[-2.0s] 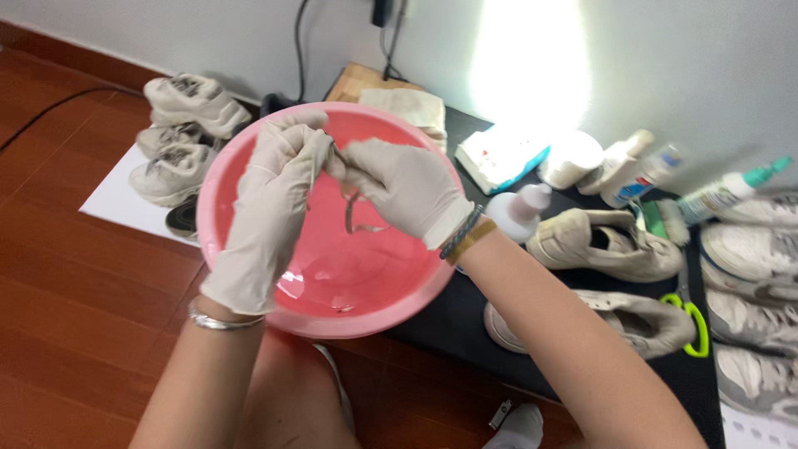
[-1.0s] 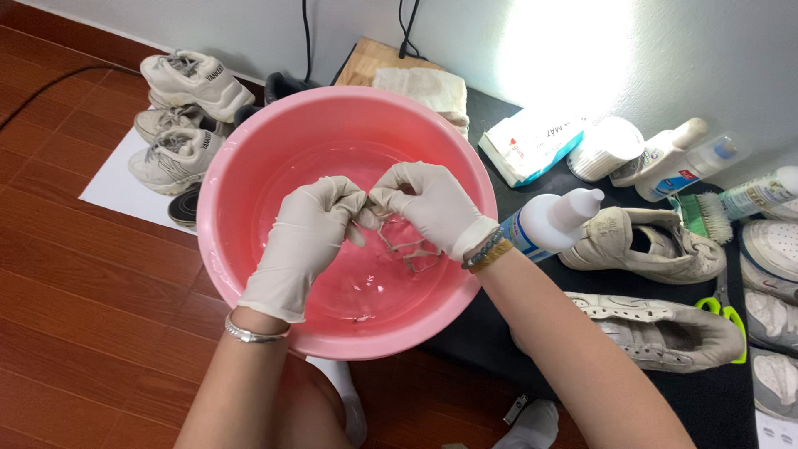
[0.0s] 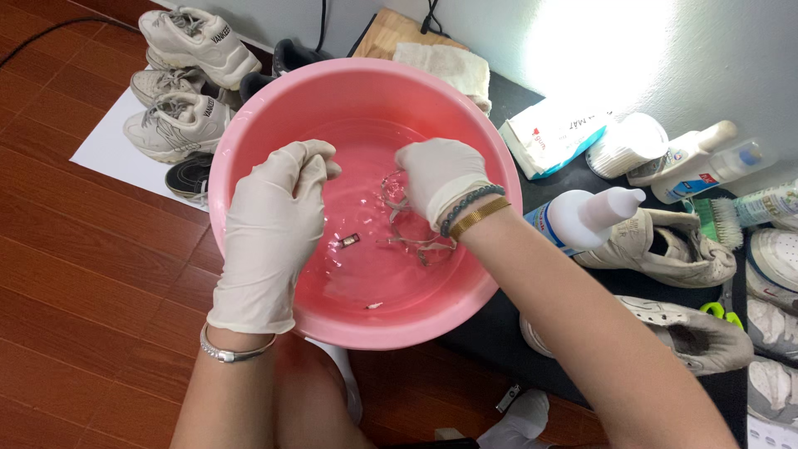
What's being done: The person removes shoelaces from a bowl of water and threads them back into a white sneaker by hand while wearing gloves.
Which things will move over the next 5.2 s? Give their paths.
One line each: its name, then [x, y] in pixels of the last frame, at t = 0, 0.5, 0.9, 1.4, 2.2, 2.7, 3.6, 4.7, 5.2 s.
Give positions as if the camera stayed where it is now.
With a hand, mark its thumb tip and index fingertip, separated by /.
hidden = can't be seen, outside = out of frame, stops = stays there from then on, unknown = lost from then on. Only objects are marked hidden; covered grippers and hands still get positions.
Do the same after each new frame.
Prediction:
dirty grey shoelace: [414, 232] [405, 237] [391, 204] [380, 229] stops
white sneaker without laces: [661, 334] [661, 334] [661, 334] [661, 334] [661, 334] [661, 334] [631, 320] [652, 299] [652, 298]
left hand: [319, 160]/[330, 152] [332, 169]/[338, 158] [336, 169]/[339, 156] [352, 174]/[348, 158] [474, 220]/[457, 168] [593, 236]/[601, 182] [567, 357]/[607, 279] [617, 340]/[606, 266] [620, 339]/[608, 269]
right hand: [413, 191]/[407, 173] [381, 222]/[397, 216] [440, 218]/[391, 205] [439, 269]/[452, 248] [488, 246]/[475, 192] [640, 326]/[648, 235] [739, 405]/[704, 373] [621, 337]/[651, 290] [640, 342]/[652, 296]

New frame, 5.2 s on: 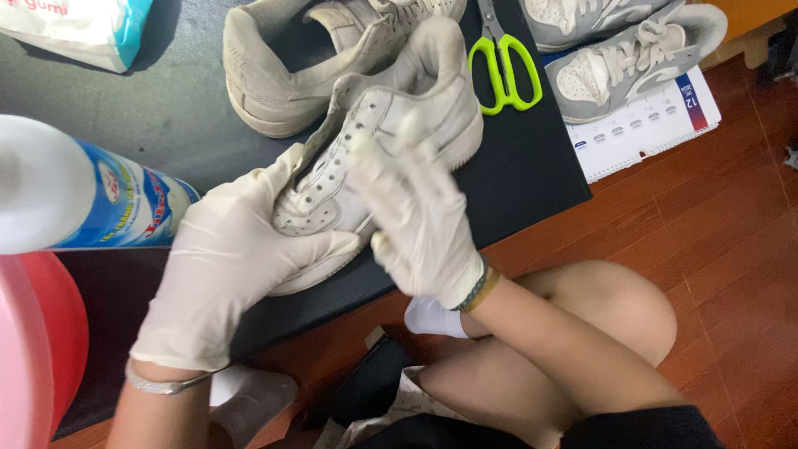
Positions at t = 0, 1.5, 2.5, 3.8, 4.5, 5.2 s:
white sneaker without laces: [368, 156] [400, 176] [393, 182] [387, 181] [360, 195] [356, 210]
left hand: [354, 244]/[309, 145] [399, 231]/[365, 151] [390, 244]/[331, 151] [339, 274]/[290, 178] [283, 238]/[266, 257] [216, 271]/[219, 241]
right hand: [371, 236]/[360, 158] [458, 52]/[398, 108] [460, 114]/[436, 94] [339, 253]/[315, 185] [301, 271]/[319, 269] [250, 272]/[246, 222]

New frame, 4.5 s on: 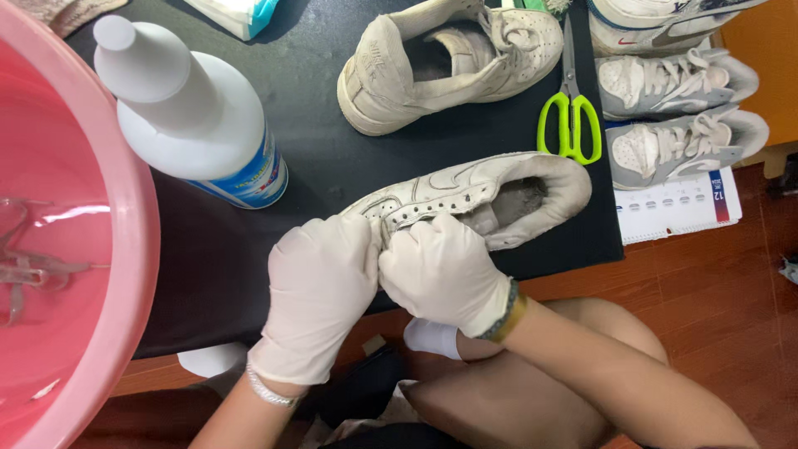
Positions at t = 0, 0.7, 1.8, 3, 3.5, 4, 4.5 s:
white sneaker without laces: [455, 206] [446, 220] [468, 225] [567, 201] [546, 190] [557, 194] [557, 194]
dirty white laced sneaker: [446, 62] [446, 62] [446, 62] [450, 93] [394, 151] [399, 191] [406, 213]
dirty off-white shoelace: [511, 35] [511, 35] [511, 35] [511, 35] [511, 35] [511, 35] [407, 163]
left hand: [374, 230]/[356, 244] [315, 247]/[318, 220] [423, 280]/[403, 182] [419, 144]/[401, 136] [430, 241]/[406, 258] [452, 282]/[428, 250] [392, 196]/[396, 142]
right hand: [383, 263]/[401, 265] [335, 255]/[341, 209] [502, 183]/[487, 160] [620, 198]/[617, 198] [596, 194]/[595, 184] [578, 186]/[585, 150] [428, 157]/[428, 148]

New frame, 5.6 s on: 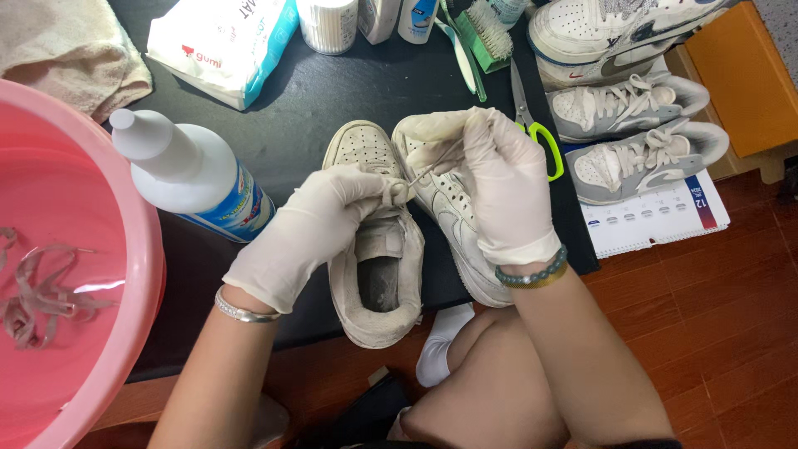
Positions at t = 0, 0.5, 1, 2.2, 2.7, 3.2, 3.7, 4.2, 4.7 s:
dirty white laced sneaker: [372, 234] [372, 234] [366, 232] [359, 228] [361, 232] [357, 229] [347, 223] [360, 201] [368, 206]
dirty off-white shoelace: [401, 185] [397, 190] [378, 190] [355, 186] [369, 194] [368, 196] [340, 211] [335, 235] [364, 160]
left hand: [386, 203]/[405, 192] [363, 190]/[357, 192] [346, 176]/[359, 150] [338, 180]/[312, 191] [353, 192]/[344, 183] [317, 196]/[318, 201] [298, 278]/[283, 280] [249, 373]/[249, 365] [297, 215]/[296, 164]
right hand: [475, 114]/[428, 129] [487, 107]/[449, 89] [367, 234]/[401, 130] [388, 217]/[409, 131] [385, 218]/[396, 133] [387, 214]/[416, 142] [389, 208]/[414, 134] [414, 199]/[420, 138] [389, 176]/[391, 151]

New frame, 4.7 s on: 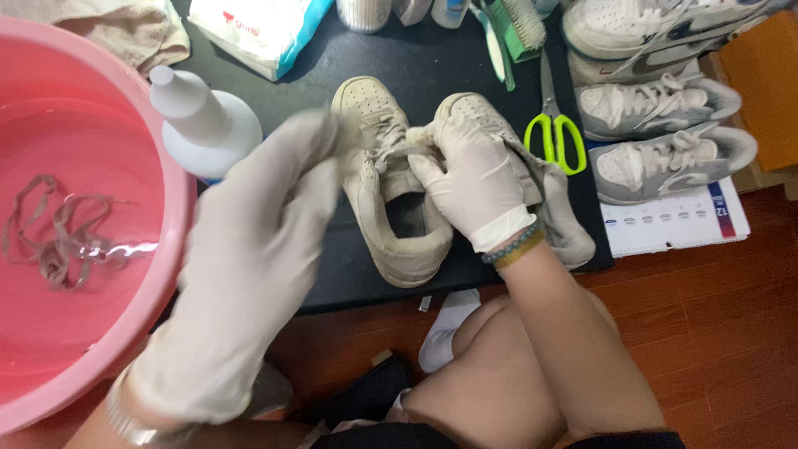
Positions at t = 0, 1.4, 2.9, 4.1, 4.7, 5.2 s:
white sneaker without laces: [521, 181] [521, 181] [440, 110] [441, 96] stops
dirty white laced sneaker: [390, 185] [385, 188] [408, 246] [412, 225] [404, 213] [409, 219]
dirty off-white shoelace: [389, 137] [386, 138] [445, 228] [435, 211] [448, 208] [427, 208]
left hand: [325, 173]/[327, 126] [324, 121]/[333, 96] [359, 313]/[364, 298] [436, 258]/[393, 238] [431, 244]/[392, 236] [430, 248]/[397, 189]
right hand: [413, 156]/[416, 132] [453, 104]/[453, 60] [502, 149]/[508, 125] [449, 254]/[455, 266] [496, 206]/[481, 234] [439, 211]/[431, 243]

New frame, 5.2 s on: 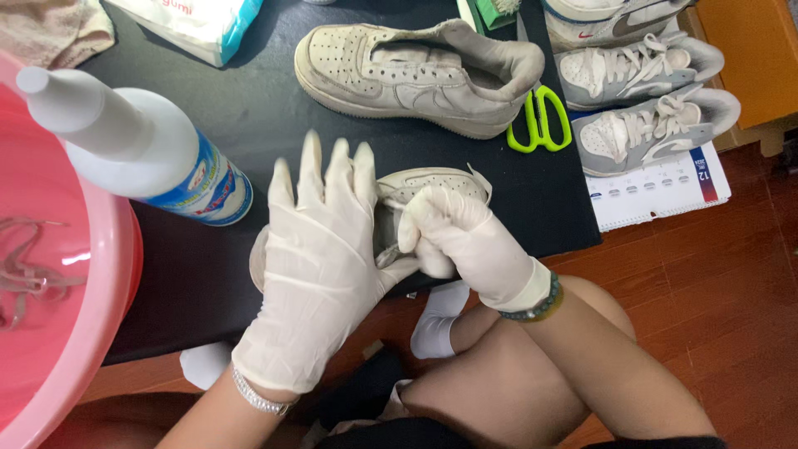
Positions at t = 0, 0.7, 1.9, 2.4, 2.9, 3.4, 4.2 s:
dirty off-white shoelace: [405, 206] [425, 208] [407, 216] [423, 238] [407, 218] [420, 205] [410, 199]
left hand: [412, 248]/[371, 186] [403, 237]/[352, 143] [403, 255]/[353, 144] [396, 271]/[365, 159] [394, 264]/[370, 162] [389, 259]/[364, 153] [375, 257]/[357, 164]
right hand: [420, 205]/[413, 241] [540, 185]/[493, 235] [466, 220]/[434, 221] [413, 229]/[418, 221] [429, 177]/[421, 182] [485, 129]/[468, 182] [495, 99]/[482, 124]

